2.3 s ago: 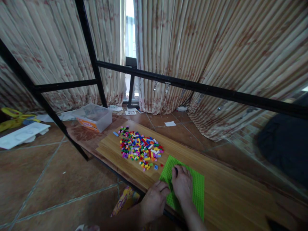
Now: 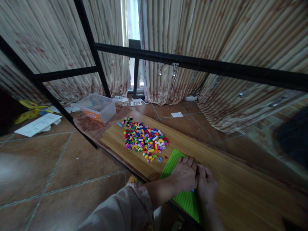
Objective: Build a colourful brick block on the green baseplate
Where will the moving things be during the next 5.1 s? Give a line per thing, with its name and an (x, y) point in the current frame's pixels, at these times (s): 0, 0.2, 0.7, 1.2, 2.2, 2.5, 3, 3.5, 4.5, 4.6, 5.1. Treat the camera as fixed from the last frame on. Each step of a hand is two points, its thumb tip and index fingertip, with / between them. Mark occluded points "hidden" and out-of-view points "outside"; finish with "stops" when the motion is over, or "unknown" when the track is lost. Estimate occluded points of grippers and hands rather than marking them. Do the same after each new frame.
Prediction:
left hand: (200, 175)/(196, 166) (200, 174)/(196, 168) (185, 171)/(186, 164) (193, 198)/(192, 174) (190, 194)/(191, 173) (188, 185)/(190, 174) (190, 189)/(194, 172) (193, 190)/(195, 172) (192, 191)/(195, 173) (192, 189)/(195, 173) (191, 186)/(196, 172)
right hand: (201, 167)/(196, 166) (201, 167)/(196, 166) (199, 166)/(195, 167) (198, 166)/(195, 166) (200, 164)/(194, 166) (197, 162)/(192, 165) (197, 162)/(191, 164) (197, 163)/(192, 164) (196, 162)/(192, 164) (200, 163)/(194, 164) outside

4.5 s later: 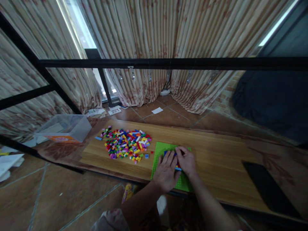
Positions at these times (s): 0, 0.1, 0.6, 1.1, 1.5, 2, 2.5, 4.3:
black smartphone: (269, 187) (269, 187) (263, 178) (262, 176) (259, 175) (258, 175) (266, 182) (263, 183)
right hand: (175, 147)/(173, 151) (178, 147)/(175, 149) (251, 179)/(286, 183) (247, 178)/(274, 182) (245, 176)/(271, 181) (245, 176)/(269, 180) (261, 185)/(263, 178) unknown

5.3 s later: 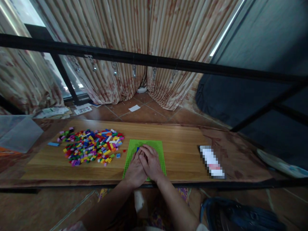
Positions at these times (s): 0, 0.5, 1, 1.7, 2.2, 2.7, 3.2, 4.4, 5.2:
left hand: (149, 166)/(152, 152) (149, 166)/(152, 153) (149, 166)/(152, 153) (149, 166)/(151, 153) (148, 166)/(151, 154) (148, 166)/(151, 154) (146, 167)/(151, 153) (106, 163)/(108, 158) (92, 144)/(91, 137)

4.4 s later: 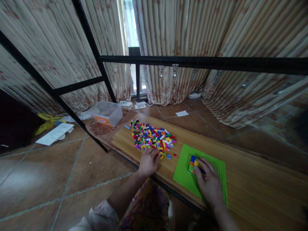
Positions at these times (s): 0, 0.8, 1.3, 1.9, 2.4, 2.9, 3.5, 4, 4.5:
dark blue brick: hidden hidden hidden (151, 128) (171, 155) (166, 184) (154, 158) (154, 151) (153, 152)
left hand: (158, 155)/(160, 152) (150, 135)/(150, 129) (145, 135)/(148, 128) (153, 130)/(154, 129) (172, 158)/(174, 156) (167, 183)/(168, 186) (153, 159)/(155, 156) (153, 153)/(157, 148) (153, 157)/(156, 149)
right hand: (196, 168)/(196, 161) (195, 168)/(195, 161) (195, 168)/(195, 161) (195, 168)/(195, 161) (186, 166)/(185, 157) (171, 177)/(165, 179) (170, 161)/(168, 159) (168, 160)/(164, 158) (169, 151)/(167, 148)

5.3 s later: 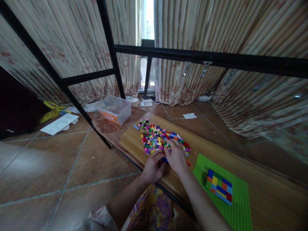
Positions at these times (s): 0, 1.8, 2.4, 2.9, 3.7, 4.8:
yellow brick: hidden (184, 179) (190, 182) (189, 183) (215, 205) (224, 176)
left hand: (164, 164)/(169, 158) (184, 178)/(184, 183) (184, 176)/(185, 182) (194, 185)/(187, 185) (175, 146)/(179, 145) (217, 170)/(223, 168)
right hand: (167, 148)/(164, 142) (188, 181)/(182, 178) (195, 182)/(190, 175) (194, 181)/(189, 176) (217, 209)/(214, 197) (227, 180)/(224, 174)

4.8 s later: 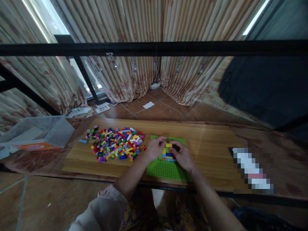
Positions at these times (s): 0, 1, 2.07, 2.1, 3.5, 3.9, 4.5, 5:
yellow brick: (169, 146) (168, 146) (169, 140) (169, 140) (162, 145) stops
left hand: (165, 143)/(168, 139) (165, 144)/(169, 142) (157, 149)/(163, 141) (157, 149)/(162, 141) (158, 151)/(162, 141) (158, 150)/(161, 141) (157, 150)/(160, 140) (142, 158)/(144, 146)
right hand: (170, 148)/(169, 144) (169, 144)/(168, 145) (170, 141)/(167, 140) (170, 141)/(168, 140) (163, 146)/(162, 145) (163, 146)/(162, 147) (163, 147)/(161, 147) (172, 144)/(173, 139)

